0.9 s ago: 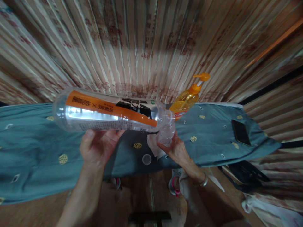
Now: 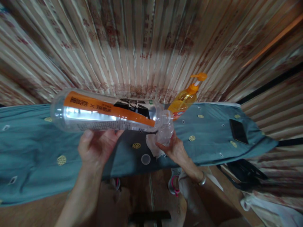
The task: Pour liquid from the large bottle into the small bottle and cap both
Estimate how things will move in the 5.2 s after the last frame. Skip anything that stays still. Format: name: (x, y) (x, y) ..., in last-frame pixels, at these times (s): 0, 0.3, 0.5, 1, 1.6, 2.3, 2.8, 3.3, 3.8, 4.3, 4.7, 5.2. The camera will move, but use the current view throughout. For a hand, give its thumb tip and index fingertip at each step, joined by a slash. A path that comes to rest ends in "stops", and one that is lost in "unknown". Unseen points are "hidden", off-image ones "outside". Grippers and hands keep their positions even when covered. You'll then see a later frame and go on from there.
left hand: (93, 128)/(94, 103) (93, 127)/(93, 103) (92, 127)/(94, 103) (92, 129)/(92, 104) (92, 129)/(97, 111) (90, 126)/(99, 110) (88, 127)/(97, 110) (89, 127)/(96, 107) (88, 127)/(97, 109) (89, 126)/(97, 109) (89, 126)/(98, 112) (88, 127)/(98, 113)

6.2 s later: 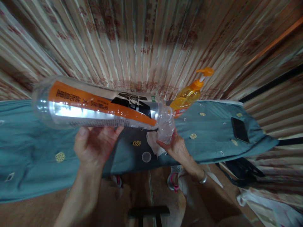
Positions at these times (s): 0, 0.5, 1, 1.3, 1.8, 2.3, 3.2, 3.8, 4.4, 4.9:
left hand: (84, 125)/(95, 108) (83, 125)/(95, 103) (85, 124)/(93, 100) (83, 123)/(94, 101) (83, 123)/(96, 106) (83, 125)/(91, 102) (82, 124)/(95, 103) (84, 125)/(95, 107) (83, 125)/(94, 103) (84, 125)/(96, 104)

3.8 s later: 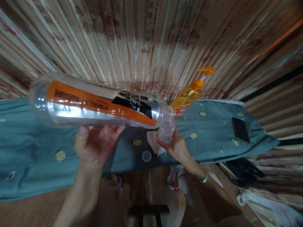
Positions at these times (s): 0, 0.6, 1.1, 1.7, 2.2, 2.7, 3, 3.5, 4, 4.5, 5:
left hand: (84, 124)/(95, 106) (83, 124)/(94, 102) (84, 124)/(96, 103) (84, 123)/(95, 103) (88, 123)/(99, 106) (86, 122)/(100, 115) (86, 122)/(99, 118) (90, 122)/(100, 112) (82, 120)/(100, 104) (91, 124)/(100, 118) (89, 124)/(102, 115)

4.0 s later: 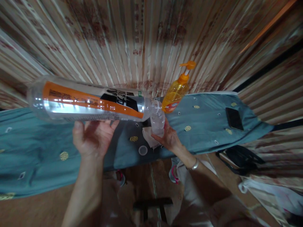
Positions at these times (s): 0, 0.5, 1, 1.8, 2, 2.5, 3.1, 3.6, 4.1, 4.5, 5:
large clear bottle with orange and silver label: (94, 102) (94, 102) (92, 101) (91, 100) (91, 99) (92, 95) (95, 92) (96, 93) (94, 93) stops
left hand: (75, 119)/(92, 105) (83, 121)/(93, 117) (81, 121)/(94, 114) (78, 118)/(93, 116) (79, 119)/(92, 117) (74, 111)/(90, 115) (78, 107)/(92, 110) (83, 110)/(97, 109) (83, 108)/(96, 109) (81, 107)/(98, 109) (87, 110)/(96, 109)

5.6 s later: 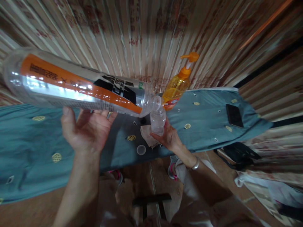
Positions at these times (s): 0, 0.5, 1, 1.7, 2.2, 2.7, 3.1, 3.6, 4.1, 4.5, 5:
left hand: (75, 108)/(88, 109) (74, 107)/(88, 107) (65, 106)/(86, 107) (64, 105)/(85, 110) (64, 108)/(84, 108) (71, 109)/(86, 108) (65, 106)/(85, 109) (64, 106)/(89, 110) (65, 107)/(85, 109) (70, 109)/(86, 106) (67, 107)/(86, 106)

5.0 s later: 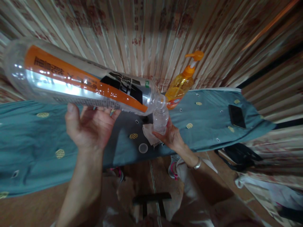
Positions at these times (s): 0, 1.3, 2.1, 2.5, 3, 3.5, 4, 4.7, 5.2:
left hand: (74, 103)/(90, 102) (70, 103)/(90, 105) (83, 106)/(91, 108) (71, 103)/(90, 102) (66, 102)/(86, 105) (76, 103)/(91, 107) (80, 107)/(89, 107) (75, 105)/(91, 102) (80, 107)/(88, 107)

